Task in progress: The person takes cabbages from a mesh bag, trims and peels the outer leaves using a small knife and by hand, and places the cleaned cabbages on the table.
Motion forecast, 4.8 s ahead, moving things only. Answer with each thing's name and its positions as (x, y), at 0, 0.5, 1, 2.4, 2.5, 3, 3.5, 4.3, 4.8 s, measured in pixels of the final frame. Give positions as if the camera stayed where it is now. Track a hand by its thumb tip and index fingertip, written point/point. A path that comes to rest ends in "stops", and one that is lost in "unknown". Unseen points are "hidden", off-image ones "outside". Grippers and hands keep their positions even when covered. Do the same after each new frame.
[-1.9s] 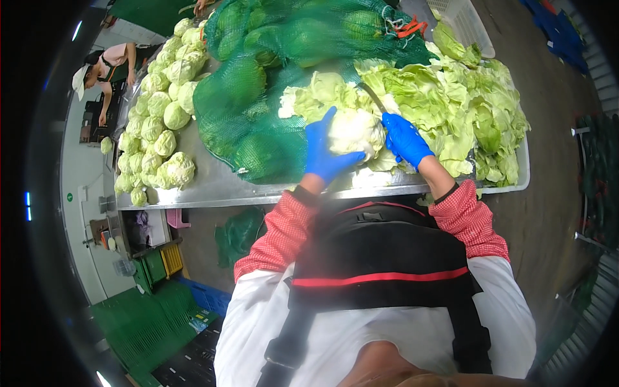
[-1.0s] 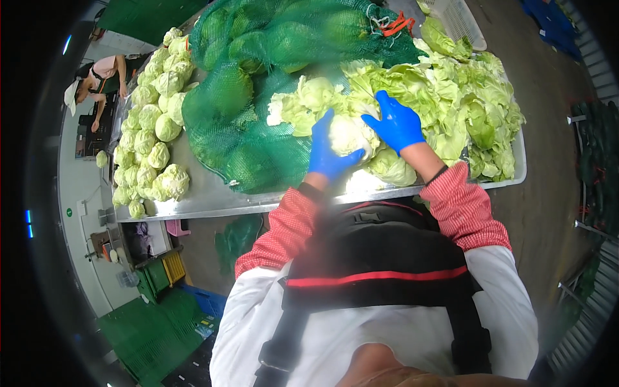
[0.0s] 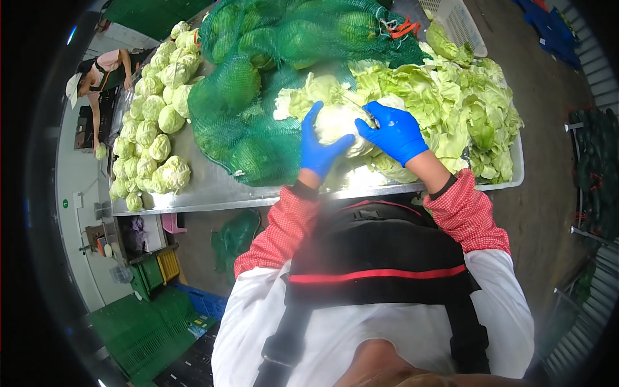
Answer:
pale green cabbage: (342, 129) (341, 125) (342, 135) (344, 136) (345, 140) (339, 133) (331, 124) (321, 131) (302, 101)
small knife: (364, 110) (368, 96) (375, 104) (371, 100) (372, 103) (320, 117) (336, 112) (363, 104) (381, 44)
left hand: (353, 139)/(322, 107) (359, 140)/(316, 103) (354, 141)/(317, 112) (314, 121)/(338, 114) (315, 125)/(336, 116) (337, 123)/(329, 111) (300, 113)/(333, 101) (299, 126)/(325, 109) (267, 112)/(294, 95)
right hand: (356, 126)/(367, 113) (353, 123)/(371, 94) (376, 135)/(377, 121) (358, 133)/(365, 111) (370, 134)/(371, 129) (347, 140)/(346, 118) (355, 132)/(366, 95) (358, 136)/(367, 128) (359, 84)/(354, 72)

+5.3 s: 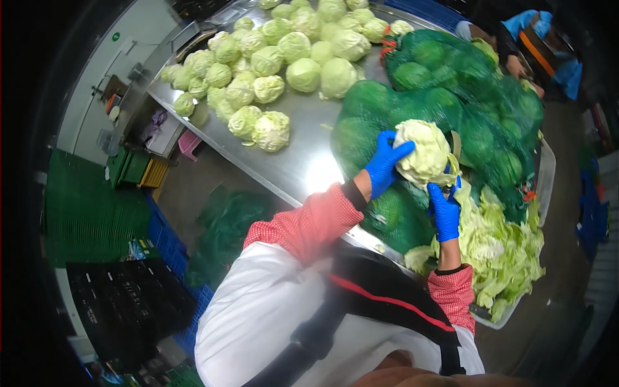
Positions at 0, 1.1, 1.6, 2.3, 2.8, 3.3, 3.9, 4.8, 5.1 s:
cabbage with green outer leaves: hidden hidden hidden hidden hidden hidden hidden (489, 171) (470, 174)
small knife: (451, 179) hidden hidden hidden hidden (463, 322) (493, 343) (491, 243) (483, 202)
pile of loose cabbage leaves: (482, 237) (473, 243) (480, 251) (489, 263) (486, 253) (483, 257) (497, 260) (502, 275) (502, 275)
left hand: (406, 140)/(404, 135) (450, 176)/(444, 166) (482, 235)/(490, 204) (505, 283)/(528, 271) (484, 308)/(497, 310) (479, 307)/(493, 312) (490, 316)/(502, 322) (487, 163)/(480, 152) (472, 155)/(467, 140)
right hand: (429, 187)/(447, 171) (422, 243)/(441, 233) (446, 272)/(460, 258) (473, 299)/(477, 295) (460, 295)/(459, 293) (462, 325)/(463, 323) (486, 342)/(484, 338) (506, 177)/(499, 185) (490, 179)/(481, 188)

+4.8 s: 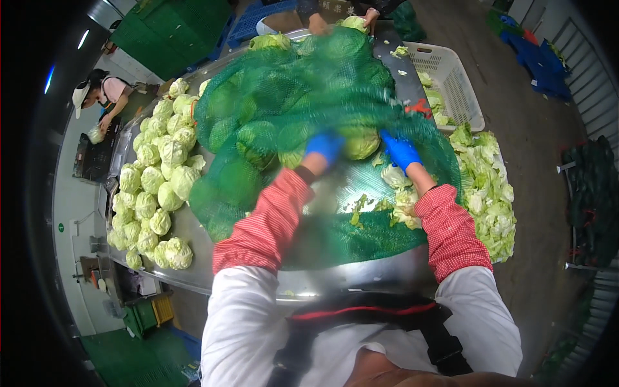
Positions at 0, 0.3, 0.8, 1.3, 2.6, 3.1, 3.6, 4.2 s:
cabbage with green outer leaves: (358, 142) (350, 155) (362, 232) (372, 228) (364, 251) (370, 251) (371, 251) (370, 233)
small knife: (416, 204) (378, 173) (398, 218) hidden hidden (394, 232) (401, 234) (408, 237)
left hand: (344, 141)/(335, 133) (342, 135)/(330, 123) (370, 251)/(348, 207) (382, 248)/(356, 204) (360, 255)/(361, 224) (365, 255)/(350, 225) (366, 262)/(346, 233) (369, 243)/(359, 212)
right hand: (383, 131)/(385, 142) (368, 146)/(367, 162) (393, 231)/(390, 230) (392, 247)/(392, 241) (377, 251)/(381, 231) (382, 247)/(399, 222) (379, 256)/(401, 230) (402, 254)/(408, 244)

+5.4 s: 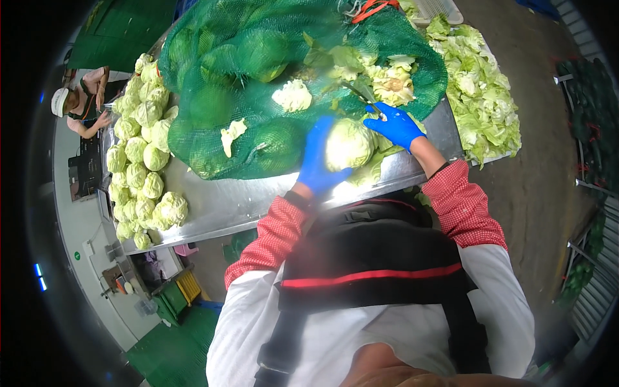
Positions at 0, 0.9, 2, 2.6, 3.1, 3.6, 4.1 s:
cabbage with green outer leaves: (349, 145) (355, 150) (378, 130) (372, 142) (364, 154) (352, 163) (351, 167)
small knife: (368, 103) hidden (389, 132) (415, 109) hidden hidden hidden
left hand: (352, 167)/(329, 121) (368, 171)/(335, 120) (390, 150)/(360, 106) (373, 166)/(358, 115) (375, 171)/(358, 129) (355, 170)/(337, 136) (354, 157)/(349, 137)
right hand: (365, 122)/(370, 105) (369, 114)/(370, 102) (402, 156)/(405, 153) (405, 125)/(417, 114) (365, 149)/(382, 119) (387, 132)/(397, 122) (365, 157)/(370, 141)

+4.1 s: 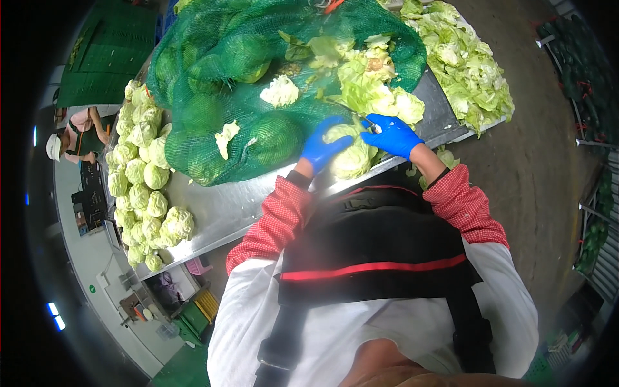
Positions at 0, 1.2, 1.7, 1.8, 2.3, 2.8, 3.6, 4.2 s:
cabbage with green outer leaves: (348, 151) (365, 110) (359, 119) (353, 122) (350, 131) (354, 130) (339, 120) (359, 107)
left hand: (349, 140)/(342, 123) (377, 117)/(346, 85) (365, 133)/(338, 89) (356, 137)/(328, 95) (360, 138)/(330, 107) (369, 146)/(337, 103) (306, 109)/(329, 102) (368, 125)/(344, 85)
right hand: (360, 138)/(363, 123) (397, 126)/(398, 122) (383, 101)/(391, 93) (385, 106)/(391, 96) (389, 125)/(395, 112) (358, 117)/(359, 98) (392, 91)/(402, 80) (370, 111)/(373, 83)

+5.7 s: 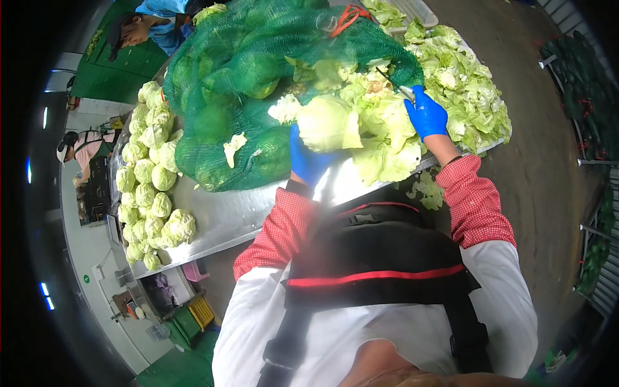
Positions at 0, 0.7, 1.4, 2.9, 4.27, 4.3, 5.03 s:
cabbage with green outer leaves: (325, 123) (338, 105) (336, 112) (321, 121) (361, 136) (361, 137) (319, 129)
small knife: (399, 88) (378, 86) (373, 85) (370, 119) (369, 100) (367, 99) (361, 89)
left hand: (308, 127)/(322, 113) (299, 118)/(333, 108) (294, 107)/(338, 102) (285, 123)/(317, 107) (371, 151)/(350, 112) (371, 154)/(353, 114) (319, 144)/(300, 109)
right hand: (402, 103)/(411, 90) (373, 112)/(378, 104) (362, 125)/(373, 89) (351, 134)/(365, 92) (370, 119)/(381, 109) (371, 117)/(381, 107) (361, 109)/(367, 108)

